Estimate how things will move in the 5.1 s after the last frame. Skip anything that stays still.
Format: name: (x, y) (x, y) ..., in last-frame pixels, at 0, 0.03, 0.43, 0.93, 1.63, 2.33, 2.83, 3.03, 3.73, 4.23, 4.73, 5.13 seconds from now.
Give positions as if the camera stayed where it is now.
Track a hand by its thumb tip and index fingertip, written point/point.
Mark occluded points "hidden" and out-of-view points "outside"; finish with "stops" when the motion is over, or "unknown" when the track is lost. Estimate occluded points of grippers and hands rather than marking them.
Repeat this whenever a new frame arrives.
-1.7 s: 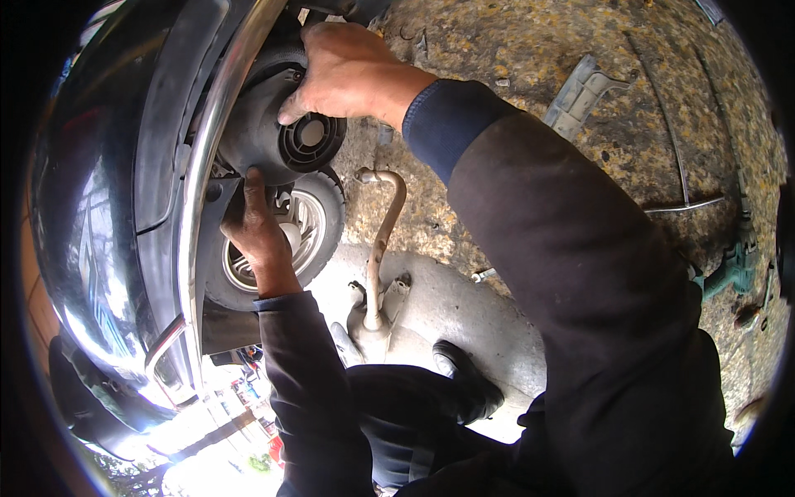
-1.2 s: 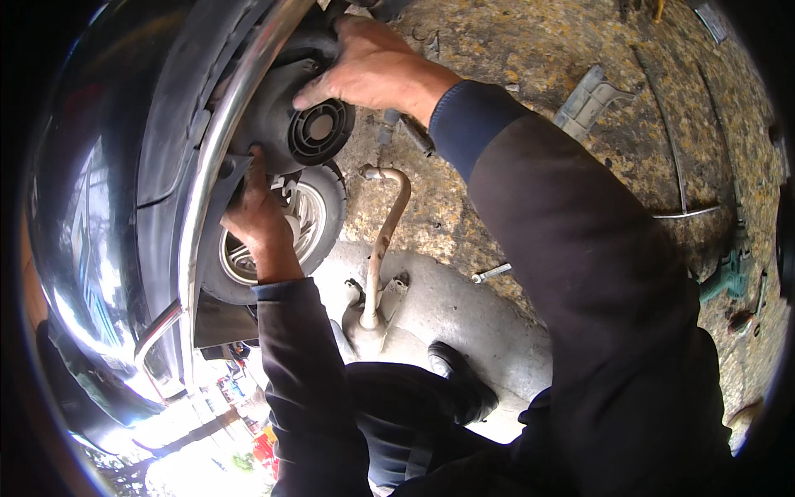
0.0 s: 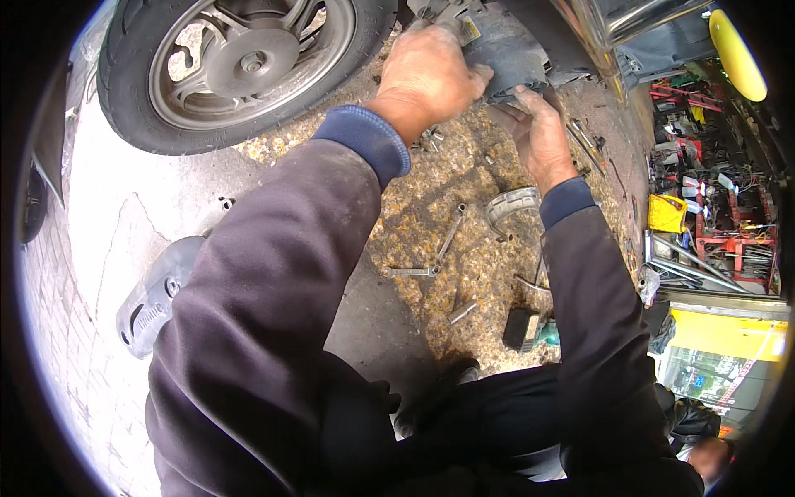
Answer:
black plastic fan cover with round grille: (503, 52) (503, 52) (514, 48) (505, 50) (446, 68) (448, 42) (425, 17) (426, 8) (420, 2) outside outside (480, 26)
curved black rubber hose: (563, 67) (563, 67) (563, 67) (563, 67) (563, 67) (563, 67) (560, 66) (553, 74) (541, 92) (540, 82) (549, 83) (548, 72)
left hand: (478, 71)/(449, 34) (480, 74)/(453, 35) (499, 78)/(464, 26) (477, 88)/(461, 32) (399, 57)/(410, 30) outside outside outside outside outside outside outside
right hand: (515, 88)/(520, 80) (516, 89)/(519, 78) (511, 75)/(529, 67) (501, 60)/(532, 52) (478, 60)/(516, 62) (474, 58)/(501, 71) (547, 63)/(541, 62) (538, 65)/(529, 63) (513, 107)/(511, 97) (499, 89)/(509, 81) (508, 75)/(521, 80) (508, 57)/(520, 63)

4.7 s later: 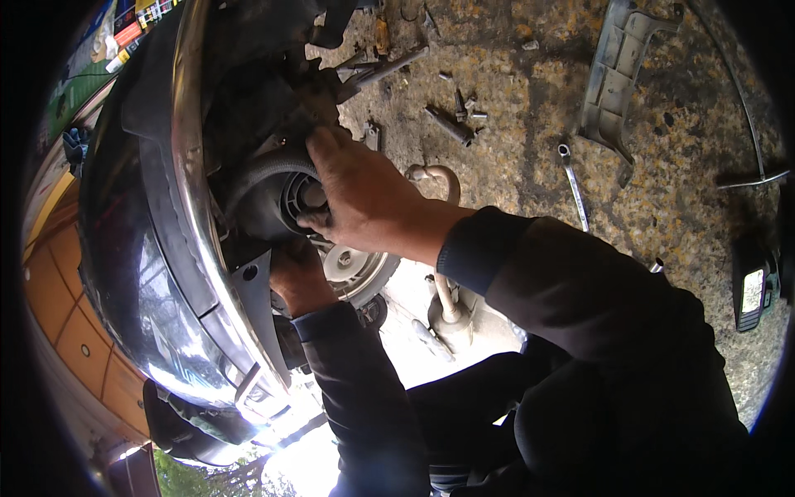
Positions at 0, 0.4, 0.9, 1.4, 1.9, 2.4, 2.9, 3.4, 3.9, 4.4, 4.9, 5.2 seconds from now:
black plastic fan cover with round grille: (281, 196) (284, 191) (313, 180) (334, 158) (342, 123) (317, 140) (316, 144) (301, 191) stops
green cordless impact wrench with extension bar: (753, 280) (753, 280) (753, 280) (753, 280) (753, 280) hidden hidden hidden (769, 321) (765, 268) (767, 223) (769, 226)
curved gray plastic panel: (615, 81) (615, 81) (615, 81) (615, 81) (615, 81) (615, 81) (615, 81) (615, 81) (615, 113) (645, 171) stops
curved black rubber hose: (288, 160) (279, 146) (303, 127) (308, 118) (316, 124) stops
left hand: (259, 229)/(262, 217) (272, 231)/(271, 223) (305, 229)/(297, 227) (288, 181)/(283, 181) (301, 193)/(293, 190) (305, 196)/(300, 190) (308, 197)/(309, 190) (441, 261)/(433, 247) (656, 184)/(654, 186) (565, 165)/(568, 163) (463, 99)/(455, 92) (453, 75)/(445, 74)
right hand: (309, 208)/(315, 155) (293, 199)/(300, 125) (328, 181)/(325, 119) (345, 153)/(349, 91) (627, 122)/(633, 71) (777, 245)/(781, 241) unknown

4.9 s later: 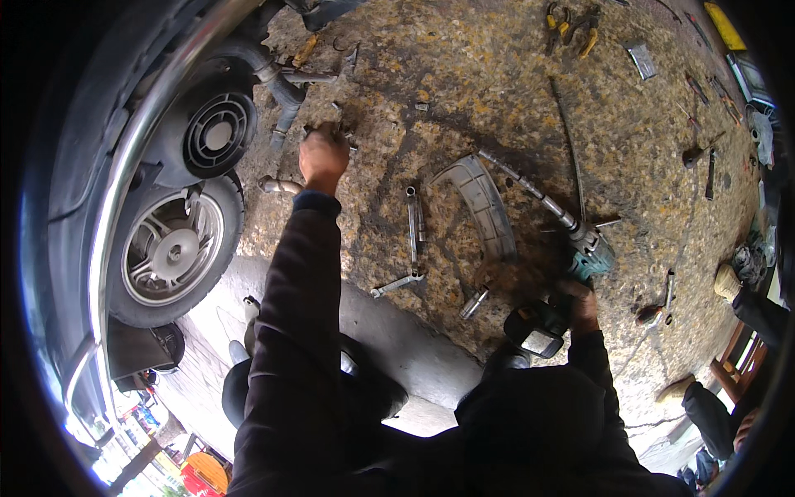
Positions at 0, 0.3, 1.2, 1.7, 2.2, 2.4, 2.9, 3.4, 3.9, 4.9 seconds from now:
green cordless impact wrench with extension bar: (588, 255) (589, 256) (576, 261) (569, 294) (446, 375) (457, 353) (423, 354) (339, 350) (327, 383) (273, 426)
left hand: (340, 132)/(334, 124) (338, 110)/(330, 107) (357, 167)/(363, 167) (293, 181)/(300, 179) (261, 176)/(260, 185) (258, 177)/(259, 179) (165, 181)/(167, 193) (150, 165)/(145, 160) (207, 194)/(231, 158) (159, 167)/(162, 184)
right hand: (562, 285)/(561, 271) (564, 289)/(564, 275) (547, 293)/(551, 274) (533, 294)/(544, 263) (444, 324)/(447, 295) (433, 321)/(436, 291) (379, 359)/(372, 318) (328, 347)/(316, 300) (311, 321)/(296, 308) (324, 306)/(302, 288)

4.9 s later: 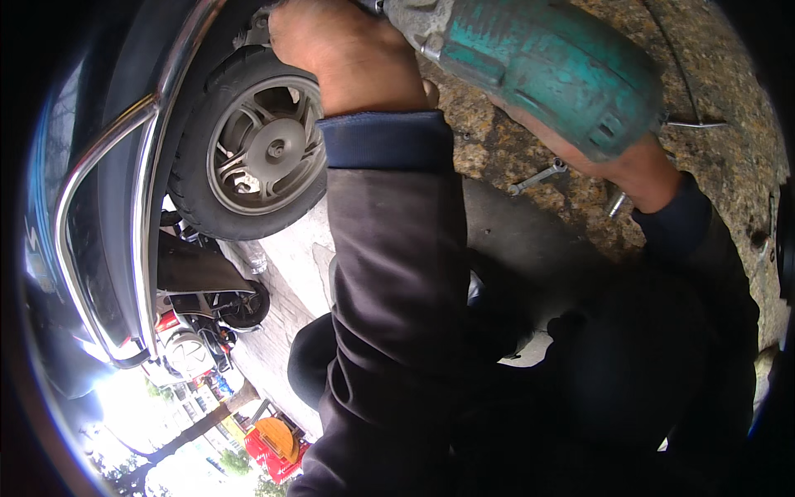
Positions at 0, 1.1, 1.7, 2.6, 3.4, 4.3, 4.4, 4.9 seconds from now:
green cordless impact wrench with extension bar: (540, 68) (699, 181) (736, 171) (655, 112) (647, 77) (589, 20) (586, 17) (572, 23)
curved gray plastic panel: hidden (606, 100) (702, 82) stops
left hand: outside (554, 95)/(545, 95) (573, 56)/(564, 59) outside outside outside outside outside
right hand: (508, 108)/(488, 70) (686, 204)/(665, 185) (724, 194)/(702, 172) (646, 144)/(635, 130) (643, 111)/(631, 107) (581, 46)/(565, 27) (578, 42)/(563, 24) (560, 48)/(558, 18)

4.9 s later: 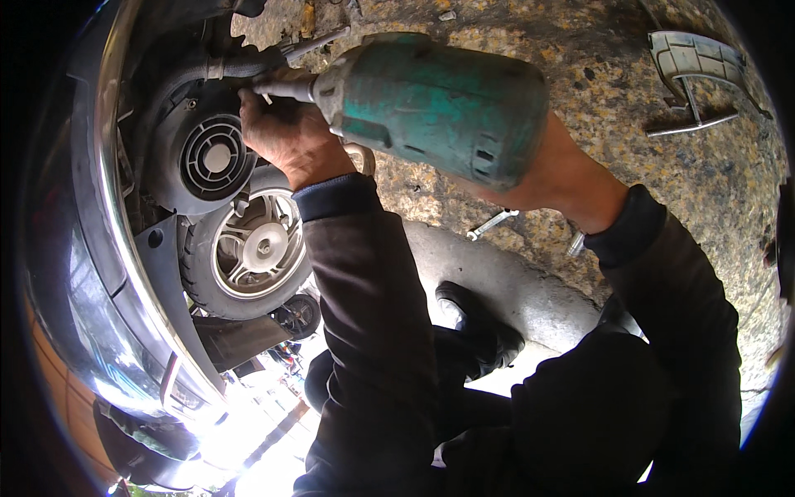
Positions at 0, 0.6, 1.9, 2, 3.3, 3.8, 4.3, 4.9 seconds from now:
green cordless impact wrench with extension bar: (435, 109) (420, 123) (625, 162) (627, 165) (573, 124) (582, 130) (518, 81) (518, 75)
left hand: (248, 86)/(257, 66) (244, 83)/(250, 70) (304, 91)/(307, 90) (318, 91)/(322, 90) (213, 99)/(212, 96) (215, 84)/(215, 62) (223, 68)/(228, 62) (220, 69)/(222, 66)
right hand: (420, 168)/(407, 123) (425, 164)/(416, 103) (601, 220)/(596, 196) (603, 222)/(596, 197) (524, 218)/(518, 180) (527, 202)/(513, 146) (479, 168)/(456, 113) (479, 161)/(460, 111)

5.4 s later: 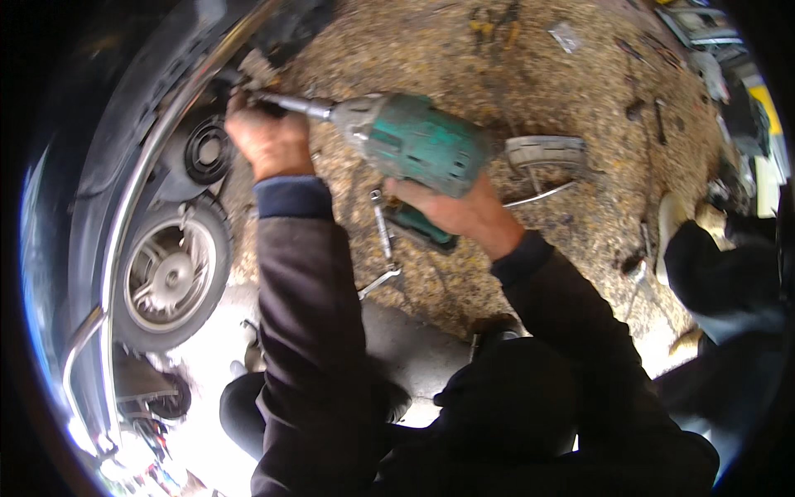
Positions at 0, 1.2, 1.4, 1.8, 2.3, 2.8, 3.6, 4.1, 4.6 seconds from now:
green cordless impact wrench with extension bar: (416, 143) (509, 230) (501, 234) (507, 233) (507, 232) (504, 233) (506, 232) (509, 223) (477, 187)
left hand: (239, 86)/(247, 74) (338, 198)/(337, 200) (332, 209)/(330, 212) (372, 243)/(370, 247) (332, 165)/(328, 165) (329, 123)/(318, 118) (293, 86)/(289, 65) (261, 122)/(248, 113) (209, 85)/(216, 74)
right hand: (388, 188)/(386, 161) (493, 252)/(481, 241) (490, 258)/(478, 249) (495, 254)/(483, 248) (495, 257)/(482, 249) (493, 258)/(481, 249) (496, 258)/(480, 249) (498, 258)/(475, 240) (461, 227)/(450, 215)

